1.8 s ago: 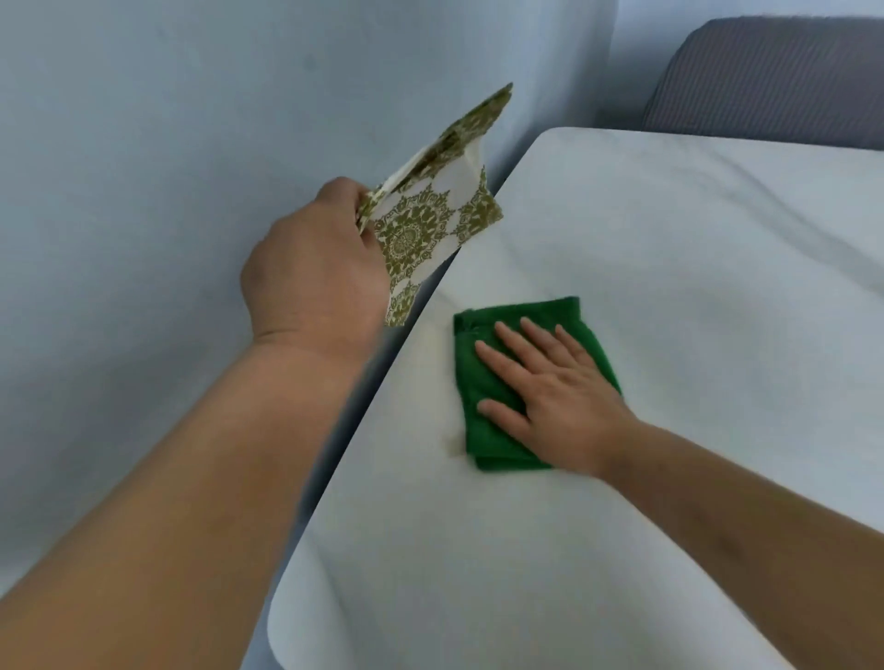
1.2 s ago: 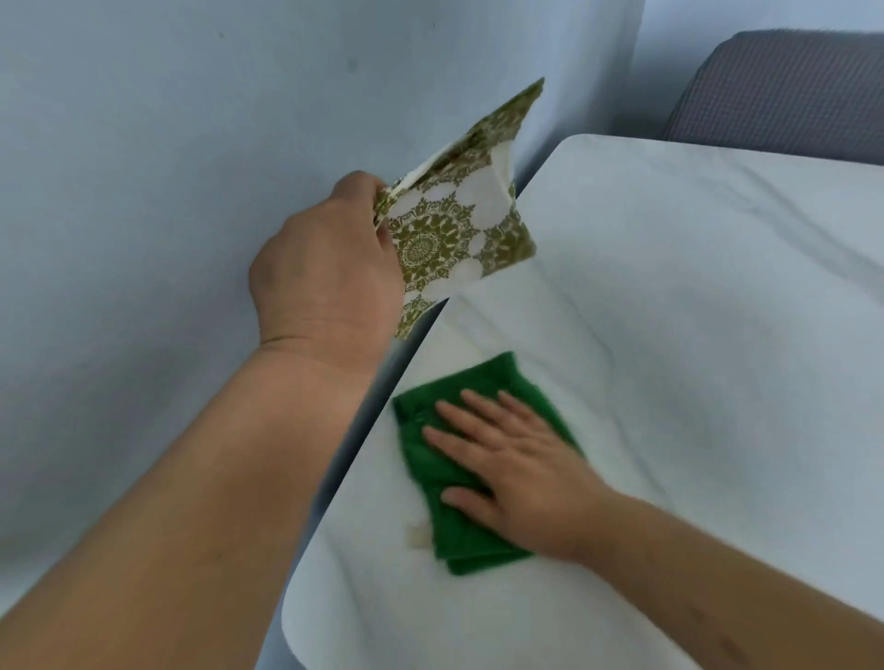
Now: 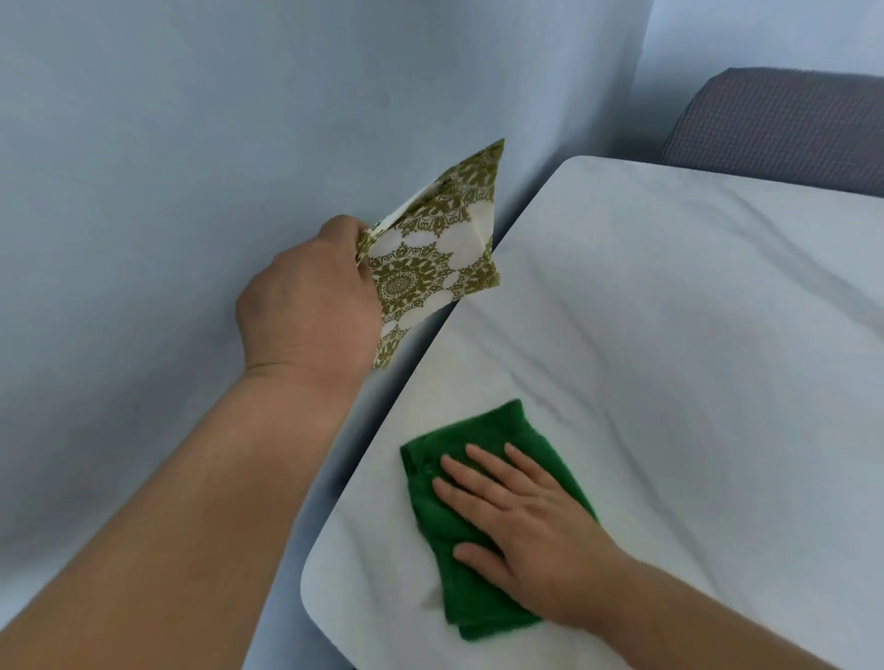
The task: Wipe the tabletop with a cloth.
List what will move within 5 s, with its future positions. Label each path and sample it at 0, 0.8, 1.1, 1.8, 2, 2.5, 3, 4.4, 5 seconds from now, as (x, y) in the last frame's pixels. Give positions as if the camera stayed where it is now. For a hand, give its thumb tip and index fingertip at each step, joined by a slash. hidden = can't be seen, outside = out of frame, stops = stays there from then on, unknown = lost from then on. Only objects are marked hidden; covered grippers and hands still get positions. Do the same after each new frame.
green cloth: (497, 518) (389, 550) outside outside (800, 617) outside (504, 521) outside outside
stack of green-and-white patterned mats: (420, 263) (375, 316) (377, 372) (433, 373) (432, 369) (422, 332) (410, 351) (496, 476) (534, 556)
left hand: (357, 248)/(360, 229) (269, 331)/(281, 298) (269, 410)/(274, 372) (384, 419)/(389, 406) (388, 406)/(385, 396) (378, 353)/(371, 334) (360, 368)/(359, 347) (479, 563)/(468, 541) outside/(707, 584)
right hand: (453, 543)/(438, 481) (314, 599)/(339, 490) outside/(395, 624) outside/(528, 643) (716, 607)/(735, 519) outside/(537, 609) (442, 542)/(449, 465) outside outside

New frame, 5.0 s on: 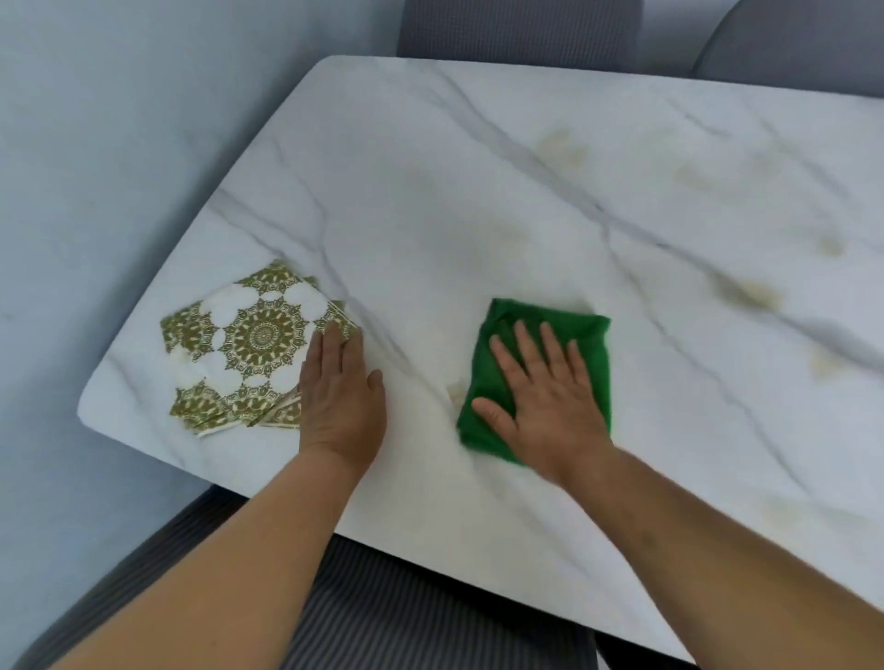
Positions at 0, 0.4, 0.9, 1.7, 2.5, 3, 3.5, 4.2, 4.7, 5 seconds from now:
green cloth: (539, 383) (630, 277) (591, 210) (544, 326) (771, 396) (426, 487) (698, 580) outside (812, 292) (729, 382)
left hand: (369, 364)/(347, 322) (413, 356)/(401, 332) (420, 351)/(405, 316) (420, 348)/(407, 314) (419, 344)/(407, 306) (383, 341)/(386, 306) (509, 435)/(489, 396) (644, 463)/(602, 411) (654, 467)/(601, 415) (642, 466)/(597, 417)
right hand: (479, 393)/(500, 332) (579, 265)/(606, 233) (542, 200)/(567, 170) (501, 337)/(499, 292) (707, 365)/(755, 340) (358, 571)/(369, 443) outside/(627, 534) (830, 392)/(846, 339) (760, 276)/(781, 240) (689, 400)/(668, 348)

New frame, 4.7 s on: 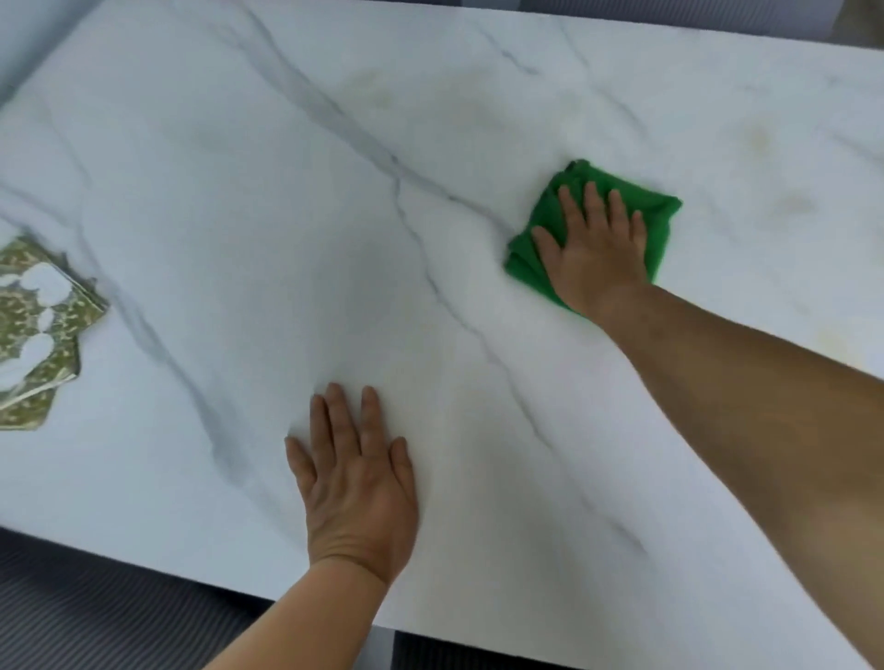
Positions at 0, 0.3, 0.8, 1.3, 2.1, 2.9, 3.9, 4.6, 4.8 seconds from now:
green cloth: (593, 242) (484, 343) (513, 432) (617, 440) (590, 562) outside (834, 326) (585, 234) (565, 339)
left hand: (394, 440)/(356, 388) (394, 439)/(362, 391) (391, 433)/(358, 382) (391, 439)/(353, 389) (487, 541)/(433, 495) (764, 510)/(688, 492) (769, 523)/(683, 499) (762, 516)/(678, 503) (761, 520)/(680, 504)
right hand: (537, 228)/(568, 188) (437, 366)/(434, 312) (467, 458)/(464, 391) (566, 470)/(560, 390) outside/(509, 526) outside (835, 379)/(757, 340) (588, 277)/(527, 247) (582, 394)/(512, 366)

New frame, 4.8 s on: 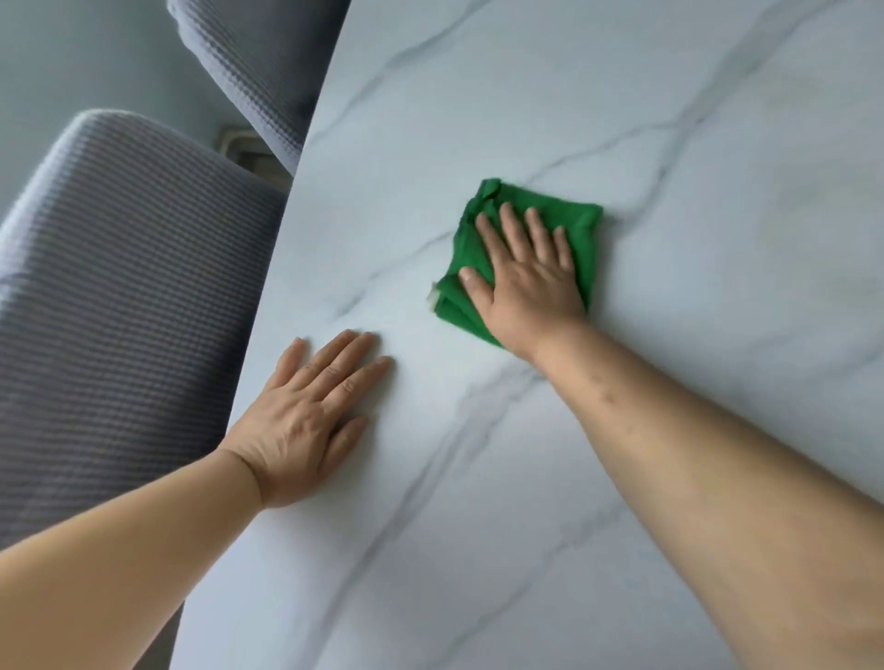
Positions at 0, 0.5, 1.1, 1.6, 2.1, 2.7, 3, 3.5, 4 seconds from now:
green cloth: (519, 265) (500, 292) (209, 663) outside (717, 493) (574, 426) (701, 451) outside outside
left hand: (363, 411)/(377, 356) (322, 410)/(318, 349) (73, 628)/(45, 554) (344, 651)/(312, 578) (454, 602)/(396, 547) (444, 622)/(393, 548) (444, 618)/(393, 547) outside/(320, 669) outside
right hand: (466, 270)/(486, 219) (442, 287)/(474, 233) outside/(131, 618) outside (650, 529)/(659, 423) (527, 455)/(523, 382) (650, 479)/(626, 405) outside outside

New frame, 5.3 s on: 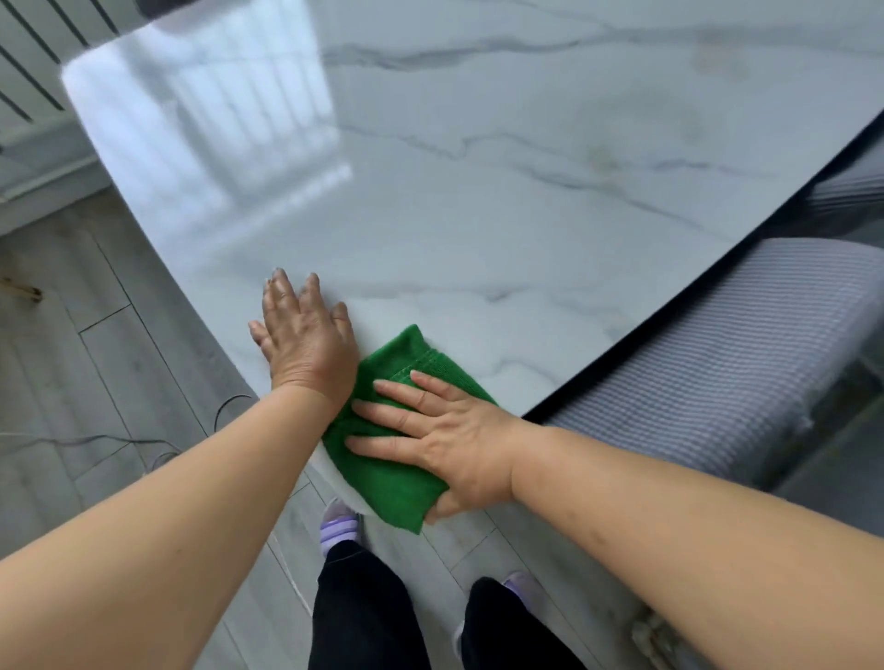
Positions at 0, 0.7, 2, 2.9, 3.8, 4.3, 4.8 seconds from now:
green cloth: (407, 431) (568, 225) (489, 131) (565, 272) (669, 133) (682, 131) (705, 63)
left hand: (331, 301)/(305, 270) (345, 268)/(309, 242) (319, 264)/(295, 239) (424, 233)/(383, 224) (548, 177)/(505, 186) (547, 175)/(505, 183) (535, 189)/(503, 180)
right hand: (423, 514)/(351, 432) (532, 271)/(525, 197) (448, 147)/(451, 106) (588, 324)/(525, 291) (665, 159)/(620, 145) (669, 162)/(629, 137) (700, 91)/(675, 69)

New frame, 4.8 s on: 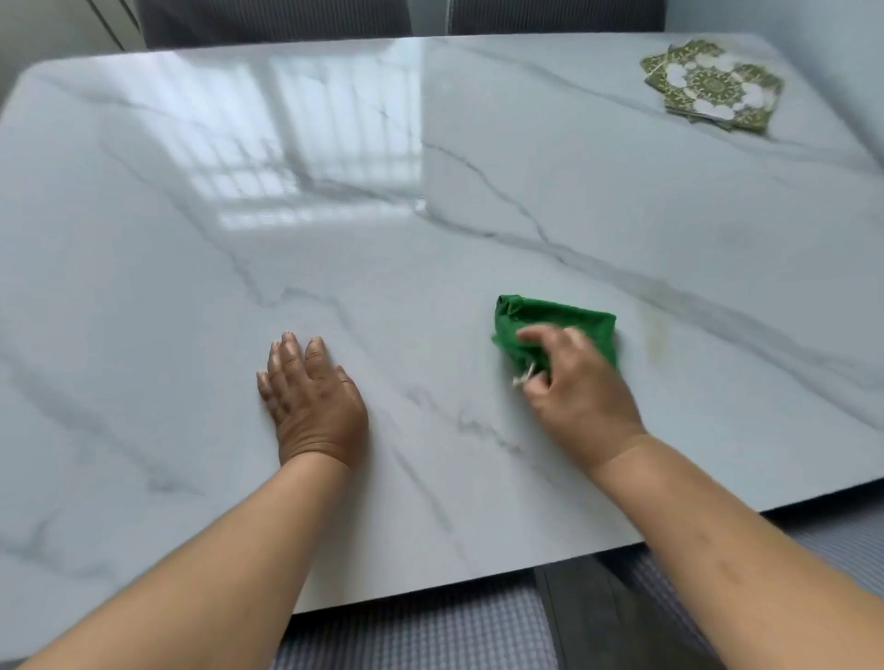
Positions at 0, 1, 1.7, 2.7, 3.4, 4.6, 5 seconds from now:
green cloth: (555, 343) (592, 362) (562, 425) (761, 283) (748, 280) (790, 258) (823, 199)
left hand: (330, 374)/(312, 347) (329, 370)/(309, 340) (334, 371)/(315, 337) (506, 346)/(455, 336) (481, 357)/(452, 331) (696, 262)/(666, 235) (687, 266)/(657, 239)
right hand: (536, 371)/(522, 331) (525, 336)/(541, 296) (497, 431)/(480, 378) (709, 282)/(686, 246) (693, 258)/(702, 227) (746, 245)/(735, 211) (784, 178)/(779, 154)

